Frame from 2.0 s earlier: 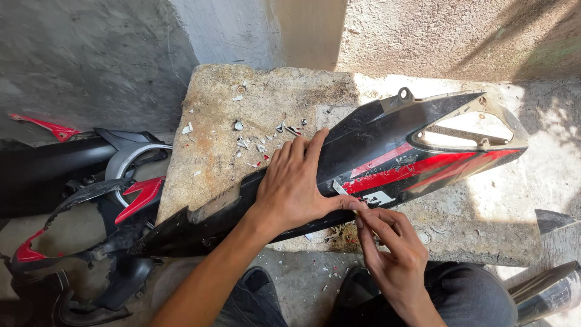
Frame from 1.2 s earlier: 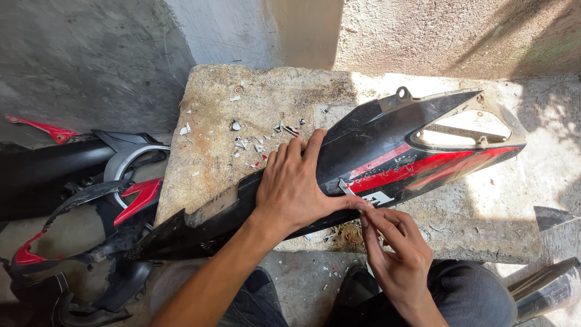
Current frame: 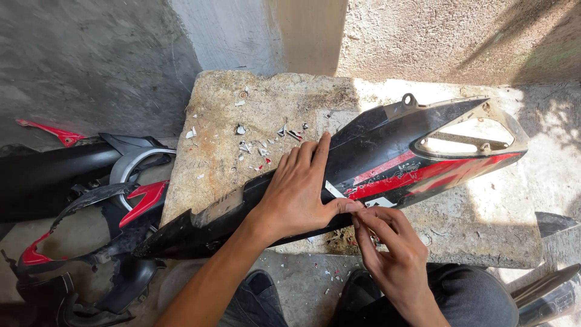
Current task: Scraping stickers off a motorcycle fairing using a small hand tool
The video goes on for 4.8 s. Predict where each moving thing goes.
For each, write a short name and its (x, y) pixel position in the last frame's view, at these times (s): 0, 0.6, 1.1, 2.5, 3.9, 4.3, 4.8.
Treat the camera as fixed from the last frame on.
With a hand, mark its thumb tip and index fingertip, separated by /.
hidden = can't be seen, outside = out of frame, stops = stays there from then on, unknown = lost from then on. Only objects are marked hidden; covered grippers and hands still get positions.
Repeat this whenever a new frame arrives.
left hand: (357, 204)/(323, 134) (362, 210)/(324, 133) (367, 211)/(325, 133) (367, 210)/(323, 132) (364, 211)/(325, 133) (364, 212)/(326, 133) (372, 212)/(323, 135)
right hand: (358, 226)/(359, 212) (362, 226)/(365, 213) (365, 226)/(368, 212) (367, 227)/(369, 214) (365, 227)/(367, 212) (363, 227)/(366, 212) (370, 227)/(374, 210)

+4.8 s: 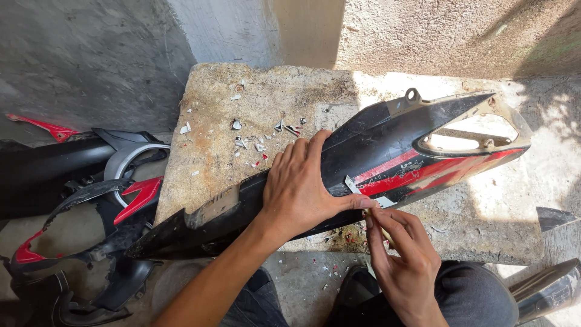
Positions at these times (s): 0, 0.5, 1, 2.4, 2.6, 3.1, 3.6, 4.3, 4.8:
left hand: (372, 210)/(323, 131) (384, 212)/(318, 132) (372, 207)/(323, 130) (376, 215)/(321, 131) (370, 206)/(323, 130) (381, 211)/(317, 143) (384, 210)/(320, 147) (373, 210)/(337, 129) (377, 215)/(339, 129)
right hand: (370, 225)/(374, 208) (381, 220)/(388, 207) (368, 224)/(372, 210) (374, 218)/(379, 210) (368, 223)/(372, 211) (374, 221)/(379, 213) (377, 220)/(382, 212) (373, 227)/(375, 212) (376, 229)/(378, 214)

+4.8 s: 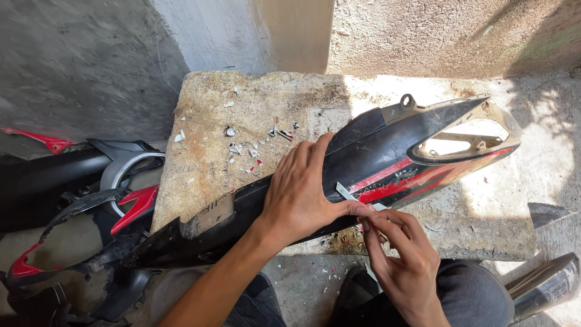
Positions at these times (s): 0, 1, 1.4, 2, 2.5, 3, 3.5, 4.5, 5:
small yellow-handled knife: (366, 217) (378, 214) (370, 218) (375, 217) (378, 217) (362, 217) (365, 218) (380, 215) (374, 219)
left hand: (369, 215)/(328, 132) (379, 215)/(324, 134) (375, 217)/(327, 133) (379, 215)/(325, 135) (384, 215)/(325, 135) (364, 210)/(325, 134) (368, 214)/(325, 135) (384, 213)/(328, 139) (377, 214)/(326, 135)
right hand: (369, 229)/(370, 214) (377, 225)/(380, 214) (369, 228)/(373, 217) (375, 228)/(379, 217) (377, 226)/(381, 218) (361, 231)/(364, 213) (366, 233)/(368, 215) (381, 226)/(386, 214) (373, 230)/(377, 214)

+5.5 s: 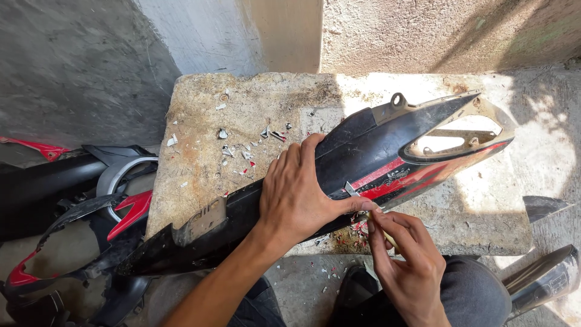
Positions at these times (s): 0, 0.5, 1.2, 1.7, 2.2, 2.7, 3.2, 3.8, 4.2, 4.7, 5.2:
black fairing with red stickers: (328, 178) (329, 178) (329, 179) (326, 179) (320, 181) stops
small yellow-handled knife: (371, 217) (369, 218) (377, 216) (372, 216) (375, 215) (366, 216) (357, 216) (360, 216) (363, 216) (374, 212) (368, 217)
left hand: (373, 212)/(320, 138) (371, 211)/(319, 135) (377, 208)/(318, 139) (372, 206)/(320, 136) (375, 210)/(316, 136) (369, 220)/(312, 132) (361, 217)/(315, 135) (364, 216)/(316, 136) (367, 213)/(317, 136) (377, 213)/(313, 139) (370, 211)/(316, 135)
right hand: (373, 229)/(375, 213) (370, 230)/(373, 214) (377, 224)/(381, 211) (373, 226)/(375, 209) (374, 226)/(378, 210) (366, 228)/(367, 216) (357, 231)/(357, 214) (359, 232)/(363, 218) (364, 230)/(367, 216) (373, 224)/(377, 209) (367, 230)/(370, 212)

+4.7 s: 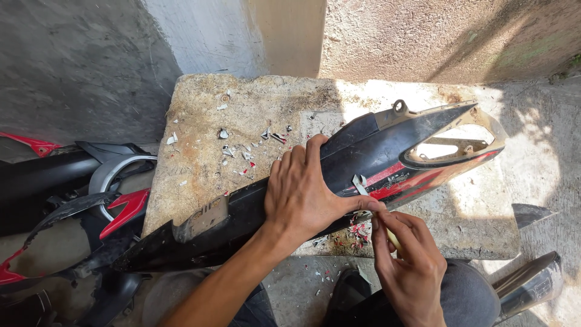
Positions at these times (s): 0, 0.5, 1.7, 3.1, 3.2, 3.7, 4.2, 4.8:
small yellow-handled knife: (378, 214) (372, 219) (364, 222) (375, 220) (375, 219) (380, 219) (365, 222) (375, 221)
left hand: (382, 215)/(321, 142) (375, 213)/(324, 138) (369, 218)/(319, 144) (374, 207)/(316, 158) (375, 208)/(318, 155) (380, 213)/(313, 144) (373, 218)/(323, 139) (378, 217)/(322, 144)
right hand: (377, 226)/(381, 212) (371, 231)/(374, 214) (364, 234)/(367, 217) (374, 233)/(377, 217) (374, 232)/(378, 217) (379, 229)/(381, 214) (368, 237)/(369, 222) (376, 234)/(376, 218)

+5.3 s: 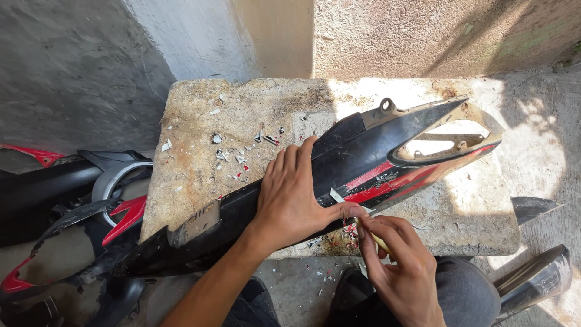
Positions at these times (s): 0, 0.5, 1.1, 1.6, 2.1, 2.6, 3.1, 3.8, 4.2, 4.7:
small yellow-handled knife: (360, 223) (359, 225) (369, 220) (363, 220) (365, 218) (372, 217) (378, 216) (368, 220) stops
left hand: (365, 219)/(309, 137) (361, 220)/(313, 139) (369, 214)/(307, 141) (368, 215)/(312, 141) (368, 214)/(312, 144) (374, 213)/(310, 152) (376, 207)/(308, 154) (372, 215)/(316, 136) (372, 215)/(317, 135) (369, 215)/(315, 132)
right hand: (361, 235)/(363, 219) (358, 238)/(358, 219) (370, 233)/(371, 219) (364, 232)/(364, 218) (367, 230)/(367, 214) (371, 227)/(373, 215) (376, 226)/(379, 214) (368, 231)/(369, 214) stops

